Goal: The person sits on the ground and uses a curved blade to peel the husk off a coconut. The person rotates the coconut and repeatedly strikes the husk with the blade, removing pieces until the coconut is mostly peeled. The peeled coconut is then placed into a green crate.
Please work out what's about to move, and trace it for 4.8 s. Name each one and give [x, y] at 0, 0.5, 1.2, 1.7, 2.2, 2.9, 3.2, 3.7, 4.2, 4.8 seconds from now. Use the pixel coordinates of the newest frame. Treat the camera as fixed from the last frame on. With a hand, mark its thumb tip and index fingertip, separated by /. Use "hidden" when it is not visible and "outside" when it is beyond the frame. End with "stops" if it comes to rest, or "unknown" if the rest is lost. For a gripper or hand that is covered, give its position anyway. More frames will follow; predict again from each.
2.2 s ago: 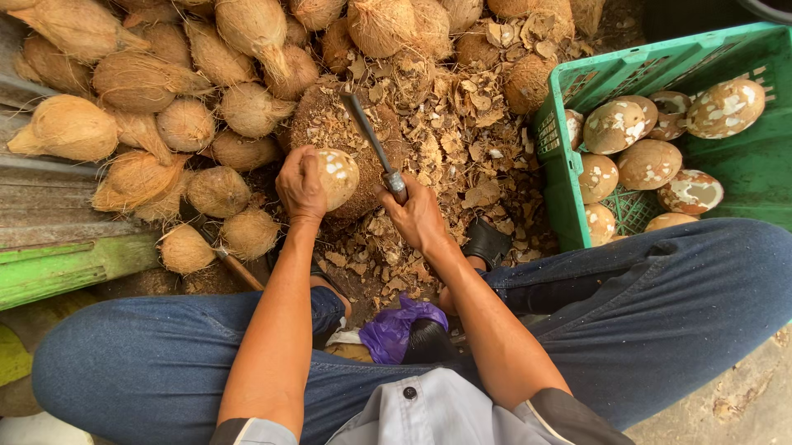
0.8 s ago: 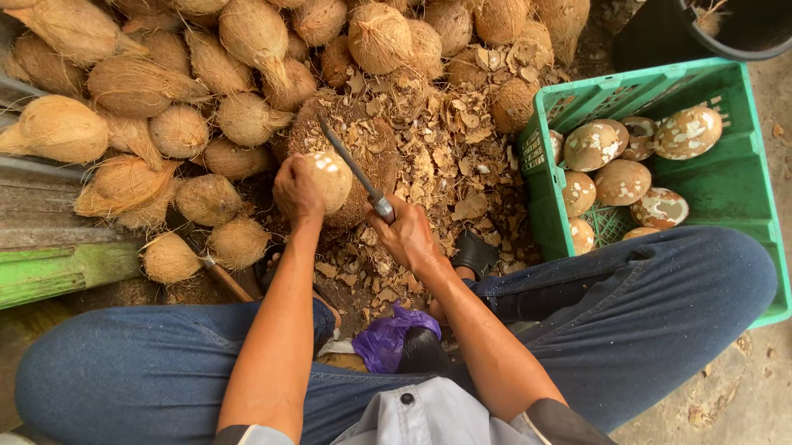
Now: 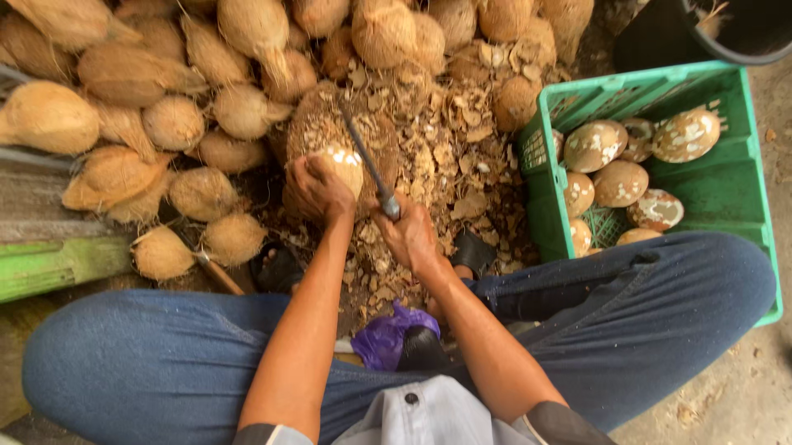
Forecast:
cleaver-like blade with wooden handle: [377, 183] [376, 197] [374, 188] [385, 190] [388, 186] [396, 198] [392, 197] [387, 197] [378, 173] [380, 184]
peeled coconut with white patches: [335, 173] [332, 178] [301, 149] [614, 166] [692, 219] stops
coconut with fibrous husk: [231, 237] [231, 237] [231, 237] [231, 237] [231, 237] [231, 237] [236, 229] [242, 233] [269, 208] [330, 191]
left hand: [313, 159]/[319, 166] [306, 159]/[314, 165] [301, 128]/[270, 131] [636, 161]/[604, 139] [227, 169]/[194, 172] [256, 227]/[203, 230] [273, 251]/[231, 238] [263, 272]/[231, 236] [274, 209]/[249, 190] [331, 167]/[288, 165]
right hand: [376, 205]/[385, 220] [377, 215]/[382, 230] [364, 211]/[369, 220] [376, 210]/[379, 220] [370, 203]/[381, 216] [372, 209]/[376, 226] [369, 208]/[376, 225] [364, 208]/[368, 225] [357, 191]/[368, 203] [365, 201]/[376, 197]

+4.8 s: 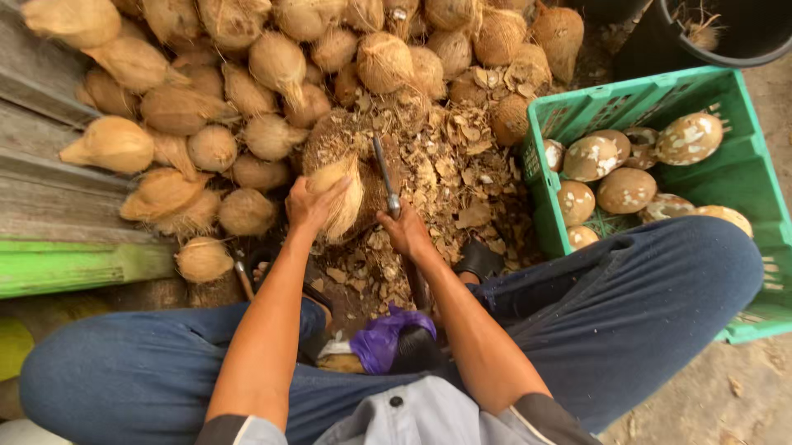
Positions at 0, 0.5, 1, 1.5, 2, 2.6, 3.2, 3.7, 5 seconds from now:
cleaver-like blade with wooden handle: [391, 195] [399, 167] [430, 153] [429, 167] [392, 205] stops
coconut with fibrous husk: [335, 194] [327, 171] [335, 180] [334, 178] [334, 180] [327, 179] [345, 191] [345, 189] [344, 177]
left hand: [344, 180]/[308, 180] [353, 165]/[317, 149] [321, 158]/[327, 181] [325, 162]/[326, 184] [327, 162]/[326, 181] [302, 163]/[316, 190] [358, 172]/[326, 161] [336, 164]/[335, 176] [333, 165]/[301, 174]
right hand: [377, 211]/[388, 209] [386, 188]/[393, 193] [405, 181]/[413, 204] [397, 188]/[406, 211] [378, 219]/[383, 230] [373, 230]/[382, 245] [378, 220]/[381, 223] [370, 223]/[382, 237] [382, 222]/[391, 236]

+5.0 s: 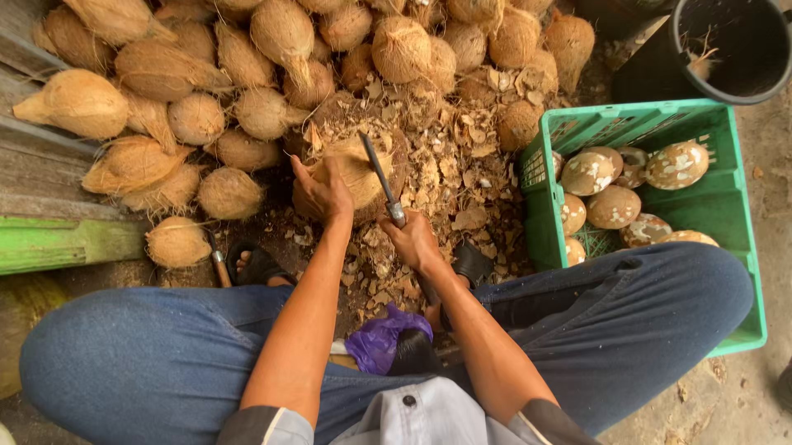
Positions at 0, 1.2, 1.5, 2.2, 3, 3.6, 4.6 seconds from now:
cleaver-like blade with wooden handle: [390, 198] [401, 184] [410, 179] [434, 123] [398, 163] [421, 106] [409, 182]
coconut with fibrous husk: [350, 173] [347, 170] [353, 159] [366, 166] [359, 175] [362, 169] [365, 161]
left hand: [329, 154]/[291, 159] [344, 147]/[308, 165] [329, 129]/[312, 140] [318, 143]/[330, 156] [326, 152]/[335, 162] [323, 157]/[333, 166] [328, 148]/[334, 163]
right hand: [378, 219]/[386, 234] [388, 214]/[398, 222] [396, 201]/[405, 205] [406, 157]/[414, 190] [390, 189]/[401, 199] [397, 140]/[410, 165] [386, 205]/[396, 224]

